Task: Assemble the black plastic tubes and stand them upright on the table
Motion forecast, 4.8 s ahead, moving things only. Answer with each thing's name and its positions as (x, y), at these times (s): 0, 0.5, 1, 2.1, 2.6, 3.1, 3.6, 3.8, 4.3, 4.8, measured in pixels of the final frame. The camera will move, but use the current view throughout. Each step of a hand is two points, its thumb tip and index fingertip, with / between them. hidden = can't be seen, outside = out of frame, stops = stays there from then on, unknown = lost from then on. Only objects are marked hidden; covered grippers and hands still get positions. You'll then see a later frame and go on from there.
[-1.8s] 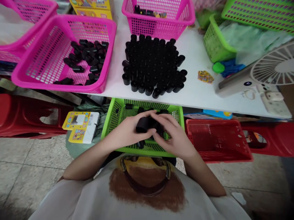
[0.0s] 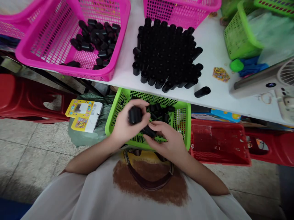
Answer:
black plastic tube: (149, 131) (205, 101) (205, 92) stops
black plastic tube: hidden hidden hidden (157, 124) (192, 104) (213, 94) stops
black plastic tube: hidden hidden hidden hidden hidden hidden (158, 124) (161, 119) (160, 121) (178, 100)
handful of black plastic tube parts: (135, 116) (130, 110) (133, 116) (141, 132) (140, 131) (142, 115) (146, 116) (146, 117) (142, 120) (136, 115)
left hand: (150, 115)/(148, 107) (140, 102)/(134, 100) (144, 114)/(136, 107) (147, 122)/(158, 116) (145, 123)/(147, 120) (145, 117)/(142, 105) (151, 120)/(149, 112) (151, 123)/(149, 113) (151, 126)/(151, 115) (146, 119)/(146, 109)
right hand: (146, 136)/(147, 131) (198, 101)/(208, 96) (168, 120)/(162, 115) (156, 132)/(157, 122) (184, 111)/(189, 100) unknown

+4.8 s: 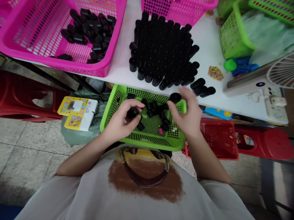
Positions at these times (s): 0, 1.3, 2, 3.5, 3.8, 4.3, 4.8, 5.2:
black plastic tube: (175, 98) (180, 88) (180, 88) hidden hidden hidden hidden hidden
black plastic tube: hidden hidden hidden hidden hidden (140, 113) (180, 93) (164, 108)
handful of black plastic tube parts: (133, 113) (135, 115) (138, 118) hidden hidden hidden hidden hidden
handful of black plastic tube parts: hidden hidden hidden hidden (98, 57) (82, 53) (132, 123) (142, 129)
left hand: (143, 117)/(143, 107) (139, 123)/(138, 111) (144, 120)/(145, 115) unknown
right hand: (168, 104)/(171, 91) (147, 125)/(143, 114) (148, 126)/(143, 117) (139, 123)/(135, 119) (136, 121)/(130, 118) (136, 117)/(132, 111) (186, 101)/(185, 76) (167, 110)/(166, 98)

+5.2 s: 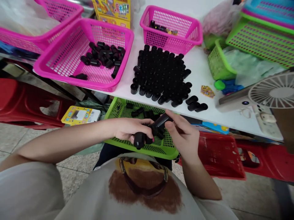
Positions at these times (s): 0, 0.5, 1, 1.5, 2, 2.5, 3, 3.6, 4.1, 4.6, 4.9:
black plastic tube: (160, 121) (153, 140) (190, 119) (210, 112) (207, 111) stops
black plastic tube: hidden hidden hidden hidden (160, 133) (161, 128) (162, 126) (170, 128) (183, 104) stops
handful of black plastic tube parts: (142, 139) (140, 147) (145, 142) (149, 152) (143, 134) (137, 130) (143, 129) (143, 133) (135, 130) (132, 120) (137, 124)
left hand: (155, 138)/(159, 129) (150, 152)/(154, 144) (154, 137)/(152, 140) (155, 159)/(149, 156) (150, 137)/(143, 138) (144, 108)/(142, 117) (153, 123)/(143, 127) (158, 128)/(149, 126) (138, 112)/(137, 115) (142, 118)/(133, 114) (139, 124)/(142, 123)
right hand: (164, 123)/(163, 112) (149, 152)/(147, 133) (186, 123)/(188, 115) (209, 111)/(211, 111) (166, 128)/(164, 127) (157, 131)/(161, 123) (158, 132)/(169, 127) (167, 128)/(168, 122) (179, 109)/(187, 100) (164, 131)/(162, 123) (167, 125)/(163, 119)

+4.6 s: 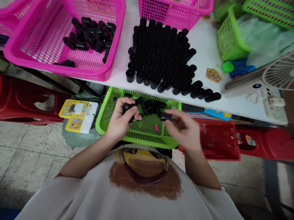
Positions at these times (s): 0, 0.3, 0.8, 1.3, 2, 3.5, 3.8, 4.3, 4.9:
black plastic tube: (165, 116) (169, 115) (166, 110) (165, 112) (159, 116) (161, 118) (160, 121) (175, 102) hidden
handful of black plastic tube parts: (129, 111) (136, 115) hidden hidden hidden (139, 110) (142, 113) (138, 114) (129, 110)
left hand: (140, 109)/(130, 105) (138, 116)/(141, 114) (144, 120)/(140, 115) (151, 114)/(150, 108) (160, 123)/(153, 120) (143, 114)/(143, 104) (149, 118)/(148, 107) (144, 122)/(149, 100) (136, 113)/(126, 105)
right hand: (164, 122)/(163, 113) (168, 115)/(163, 109) (164, 110)/(161, 103) (166, 113)/(164, 106) (161, 119)/(155, 113) (157, 125)/(158, 110) (156, 128)/(160, 116) (170, 109)/(174, 95) (159, 108)/(155, 101)

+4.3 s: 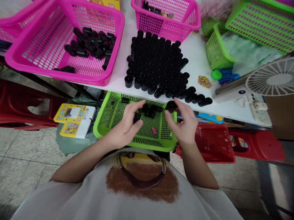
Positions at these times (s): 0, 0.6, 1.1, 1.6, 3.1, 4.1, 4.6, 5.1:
black plastic tube: hidden (149, 113) (150, 120) (151, 123) (164, 94) (163, 94) (163, 94) hidden
black plastic tube: hidden hidden hidden hidden hidden (152, 117) (145, 127) (121, 87)
handful of black plastic tube parts: (137, 117) (128, 114) (131, 118) (136, 117) (120, 121) (137, 120) hidden hidden
left hand: (142, 125)/(147, 104) (135, 117)/(125, 109) (137, 124)/(129, 108) (140, 123)/(131, 115) (134, 127)/(129, 122) (141, 127)/(136, 116) (146, 134)/(147, 124) (128, 95)/(121, 73)
right hand: (166, 112)/(170, 100) (156, 112)/(152, 106) (148, 125)/(142, 117) (151, 128)/(150, 119) (157, 101)/(159, 95) (150, 122)/(150, 113) (143, 133)/(144, 124) (186, 110)/(213, 94)

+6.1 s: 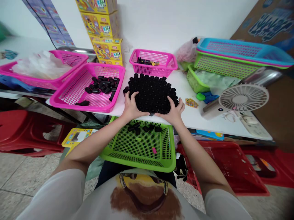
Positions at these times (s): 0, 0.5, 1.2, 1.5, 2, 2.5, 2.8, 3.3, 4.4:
handful of black plastic tube parts: hidden hidden hidden hidden hidden hidden (101, 91) (102, 95) (136, 137)
left hand: (150, 116)/(137, 93) (149, 112)/(135, 91) (129, 92)/(127, 90) (129, 93)/(128, 91) (129, 101)/(128, 98) (101, 93)/(90, 94) (106, 90)/(96, 85) (112, 99)/(107, 88) (139, 147)/(146, 131)
right hand: (154, 114)/(168, 98) (160, 105)/(174, 89) (126, 86)/(126, 85) (126, 88)/(126, 86) (126, 80)/(127, 83) (163, 158)/(158, 157) (165, 158)/(159, 158) (163, 153)/(158, 152) (154, 138)/(154, 125)

